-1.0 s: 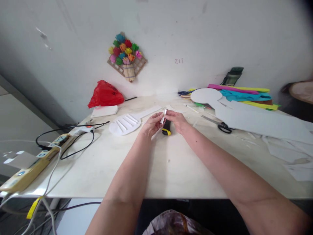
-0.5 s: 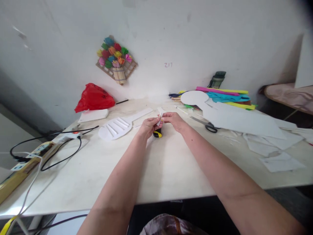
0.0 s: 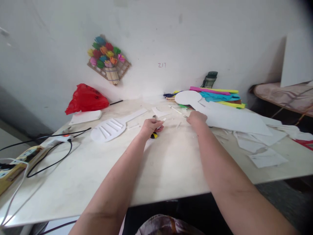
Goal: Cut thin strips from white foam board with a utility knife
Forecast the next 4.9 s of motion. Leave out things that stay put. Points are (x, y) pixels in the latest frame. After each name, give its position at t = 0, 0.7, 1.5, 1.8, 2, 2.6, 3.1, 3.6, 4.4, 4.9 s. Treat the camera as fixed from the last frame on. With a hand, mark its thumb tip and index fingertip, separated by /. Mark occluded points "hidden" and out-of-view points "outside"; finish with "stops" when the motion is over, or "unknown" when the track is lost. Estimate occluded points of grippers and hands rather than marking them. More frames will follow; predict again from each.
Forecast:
thin white foam strip: (158, 125) (147, 131) (148, 122) (150, 122) (149, 123) (144, 121) (143, 121) (145, 122) stops
black and yellow utility knife: (154, 134) (160, 126) (159, 119) (165, 115) stops
black-handled scissors: (191, 126) (191, 126) (191, 126) (191, 126) (183, 124) (152, 130) (149, 123) (146, 124) (150, 126) (149, 126)
left hand: (166, 121)/(162, 125) (157, 120)/(155, 123) (152, 117)/(151, 121) (153, 118)/(152, 122) (153, 118)/(151, 122) (147, 118)/(146, 121) (145, 118)/(145, 121) (146, 120)/(146, 123) (148, 121)/(147, 124) (149, 122)/(147, 124)
right hand: (188, 119)/(191, 115) (186, 118)/(186, 116) (167, 117)/(164, 117) unknown

